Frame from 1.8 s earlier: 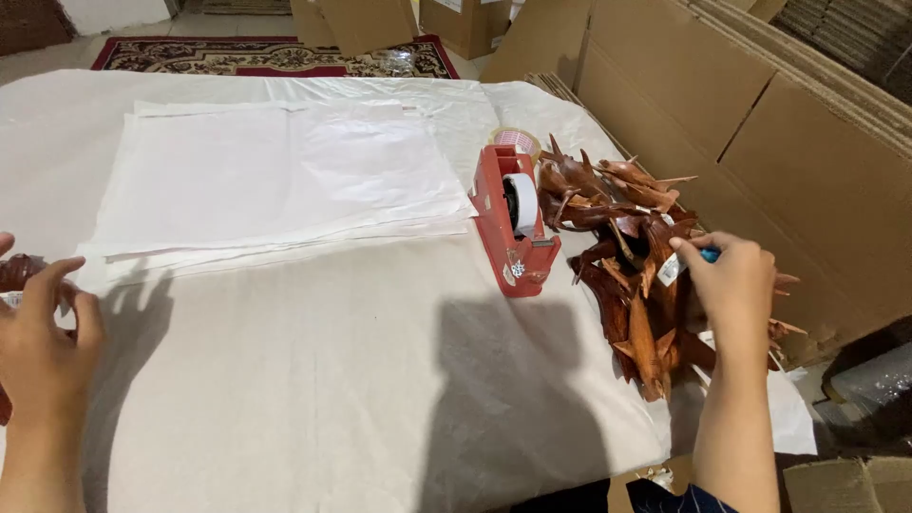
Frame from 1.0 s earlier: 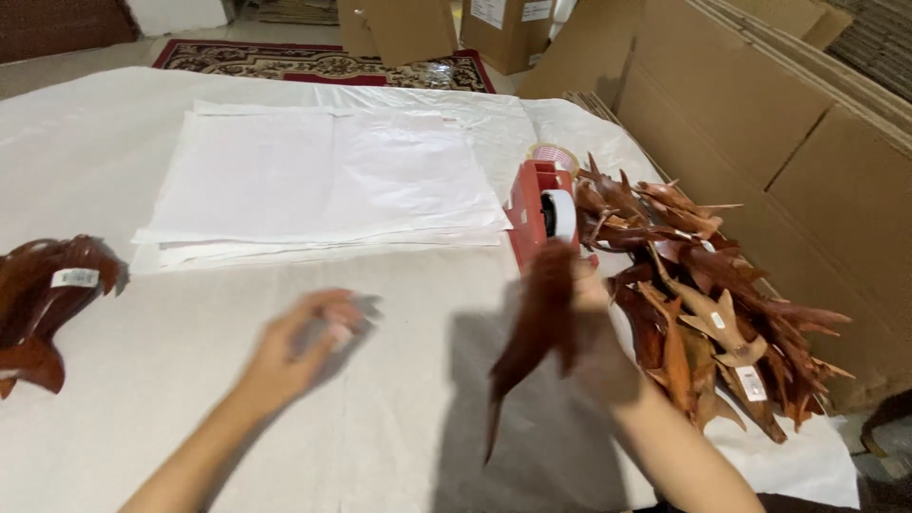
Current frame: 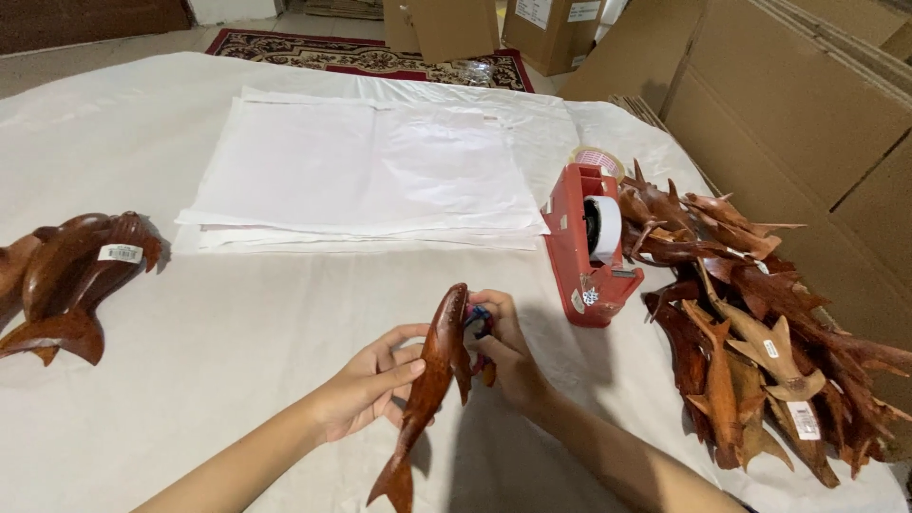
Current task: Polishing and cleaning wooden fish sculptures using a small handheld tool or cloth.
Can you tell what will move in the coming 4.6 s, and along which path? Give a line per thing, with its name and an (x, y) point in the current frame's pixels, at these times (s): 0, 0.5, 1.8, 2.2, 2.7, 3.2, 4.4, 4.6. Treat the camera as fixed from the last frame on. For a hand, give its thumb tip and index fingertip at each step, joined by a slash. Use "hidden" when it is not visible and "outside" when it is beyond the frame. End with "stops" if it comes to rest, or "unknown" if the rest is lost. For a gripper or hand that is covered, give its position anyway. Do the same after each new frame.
carved wooden whale sculpture: (432, 382) (430, 386) (412, 371) (398, 351) (406, 355) (426, 406) (411, 389) (425, 396)
multicolored polishing cloth: (480, 325) (489, 310) (420, 390) (414, 414) (420, 403) (456, 337) (462, 321) (475, 315)
left hand: (424, 365)/(438, 333) (427, 373)/(434, 331) (405, 353)/(411, 300) (381, 326)/(387, 280) (390, 336)/(387, 291) (421, 381)/(438, 336) (419, 365)/(429, 336) (413, 358)/(455, 348)
right hand: (473, 338)/(471, 305) (485, 311)/(482, 299) (433, 395)/(412, 390) (434, 410)/(407, 426) (423, 418)/(413, 404) (453, 351)/(452, 334) (476, 334)/(474, 310) (485, 327)/(482, 299)

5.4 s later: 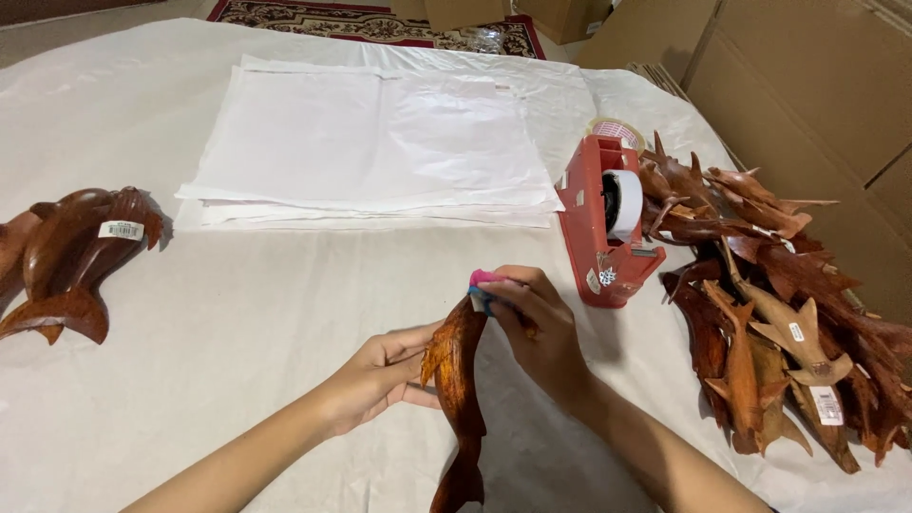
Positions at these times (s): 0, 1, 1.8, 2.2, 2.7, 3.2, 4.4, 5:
carved wooden whale sculpture: (456, 388) (427, 344) (443, 411) (439, 402) (451, 410) (444, 395) (396, 310) (413, 320)
multicolored polishing cloth: (484, 289) (440, 390) (462, 316) (451, 335) (444, 348) (441, 354) (422, 410) (436, 345)
left hand: (437, 356)/(464, 321) (400, 313)/(421, 292) (438, 364)/(457, 336) (431, 356)/(450, 329) (444, 365)/(465, 357) (426, 344)/(441, 322) (361, 293)/(368, 258) (366, 296)/(401, 265)
right hand: (493, 301)/(484, 283) (446, 389)/(434, 403) (479, 322)/(459, 312) (462, 348)/(451, 333) (458, 358)/(450, 343) (453, 369)/(446, 366) (445, 422)/(419, 428) (454, 366)/(433, 348)

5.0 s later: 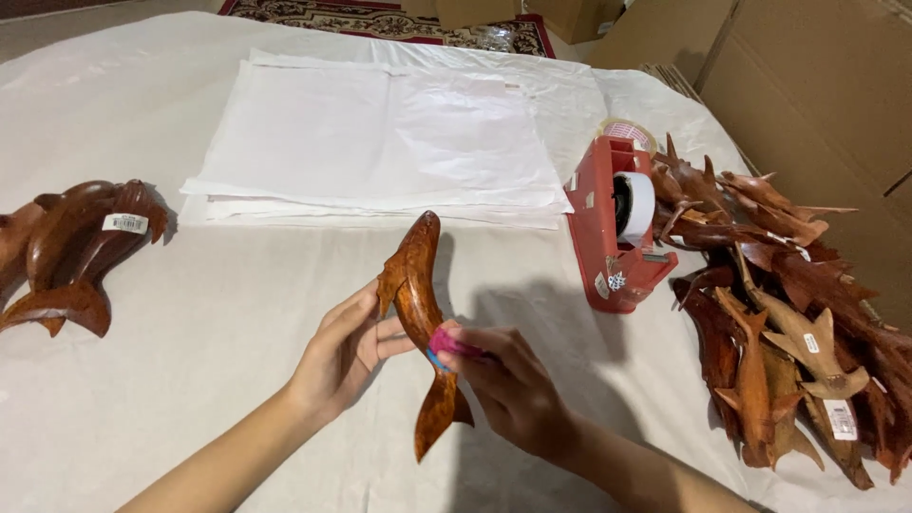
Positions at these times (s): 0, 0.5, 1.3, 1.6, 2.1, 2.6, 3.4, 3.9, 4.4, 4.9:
carved wooden whale sculpture: (420, 321) (361, 282) (396, 312) (373, 293) (380, 291) (385, 294) (391, 285) (388, 277) (377, 278) (402, 303)
multicolored polishing cloth: (445, 348) (423, 440) (431, 362) (471, 391) (453, 387) (449, 334) (453, 334) (457, 327) (486, 305) (423, 351)
left hand: (374, 295)/(409, 264) (333, 255)/(355, 235) (372, 282)/(406, 265) (347, 264)/(391, 256) (355, 273)/(383, 246) (377, 297)/(378, 262) (380, 291)/(372, 253) (382, 289)/(368, 245) (368, 291)/(351, 230) (380, 290)/(386, 266)
right hand: (462, 370)/(442, 351) (453, 437)/(428, 452) (459, 373)/(435, 382) (494, 380)/(499, 407) (477, 393)/(456, 403) (466, 366)/(441, 319) (455, 358)/(447, 320) (461, 344)/(451, 325) (535, 355)/(495, 292) (444, 387)/(428, 372)

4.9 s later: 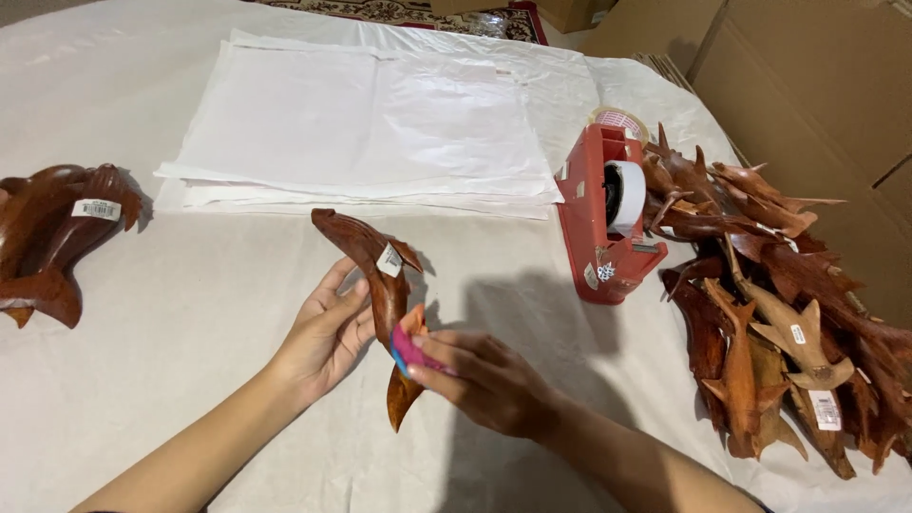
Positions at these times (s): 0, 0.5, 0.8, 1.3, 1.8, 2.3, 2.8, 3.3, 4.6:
carved wooden whale sculpture: (389, 296) (399, 308) (389, 296) (427, 326) (407, 301) (425, 317) (415, 344) (418, 350) (427, 368)
multicolored polishing cloth: (409, 346) (409, 373) (453, 362) (440, 307) (414, 363) (417, 351) (495, 293) (458, 303) (471, 274)
left hand: (365, 284)/(373, 258) (381, 298)/(401, 261) (369, 283)/(385, 254) (421, 348)/(419, 273) (399, 317)/(389, 255) (402, 337)/(408, 272) (401, 337)/(450, 312) (409, 339)/(445, 307) (422, 368)/(449, 374)
right hand: (431, 383)/(414, 368) (445, 411)/(410, 399) (432, 389)/(454, 369) (463, 341)/(444, 319) (435, 384)/(402, 373) (439, 393)/(417, 378) (520, 306)/(503, 296) (478, 343)/(457, 332) (488, 291)/(470, 269)

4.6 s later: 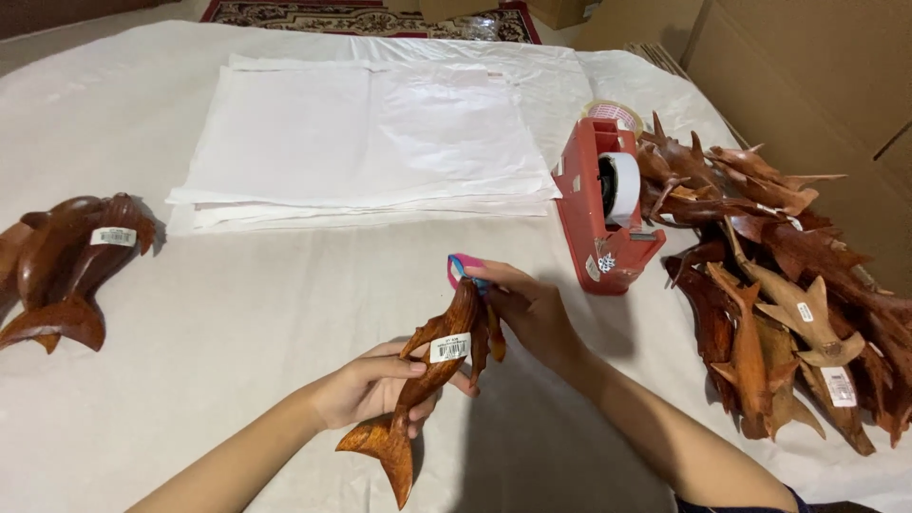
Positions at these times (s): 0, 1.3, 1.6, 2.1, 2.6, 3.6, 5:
carved wooden whale sculpture: (432, 370) (416, 372) (416, 368) (425, 376) (408, 343) (416, 370) (390, 308)
multicolored polishing cloth: (469, 276) (461, 293) (452, 313) (470, 298) (456, 298) (490, 283) (437, 347)
left hand: (426, 371)/(454, 376) (431, 374)/(444, 377) (427, 368)/(448, 366) (419, 391)/(424, 390) (417, 327)/(441, 308) (435, 376)/(445, 363) (391, 321)/(386, 280)
right hand: (486, 292)/(467, 272) (473, 321)/(465, 306) (466, 342)/(458, 339) (489, 311)/(466, 276) (500, 343)/(461, 307) (500, 284)/(486, 263) (437, 365)/(424, 333)

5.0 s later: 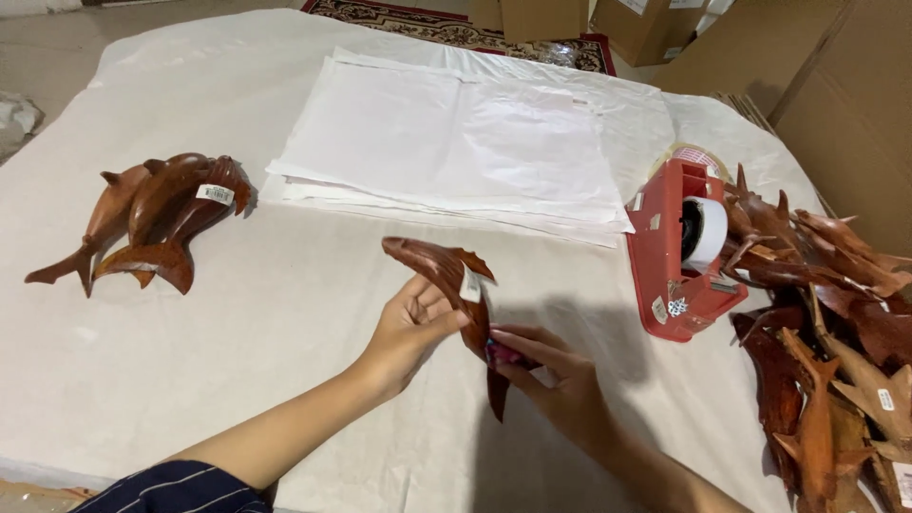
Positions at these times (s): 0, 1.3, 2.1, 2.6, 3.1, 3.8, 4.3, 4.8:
carved wooden whale sculpture: (466, 304) (422, 267) (440, 286) (433, 288) (442, 314) (440, 304) (437, 275) (454, 297)
multicolored polishing cloth: (503, 351) (523, 337) (527, 353) (568, 353) (513, 336) (519, 343) (563, 325) (556, 362)
left hand: (466, 316)/(465, 276) (419, 266)/(417, 257) (437, 281)/(442, 247) (460, 313)/(419, 242) (475, 339)/(440, 286) (468, 319)/(435, 263) (434, 277)/(426, 248) (471, 304)/(469, 291)
right hand: (499, 368)/(493, 334) (526, 342)/(520, 309) (531, 351)/(519, 318) (599, 329)/(600, 317) (523, 343)/(517, 313) (526, 340)/(541, 364) (584, 284)/(543, 288) (516, 342)/(510, 334)

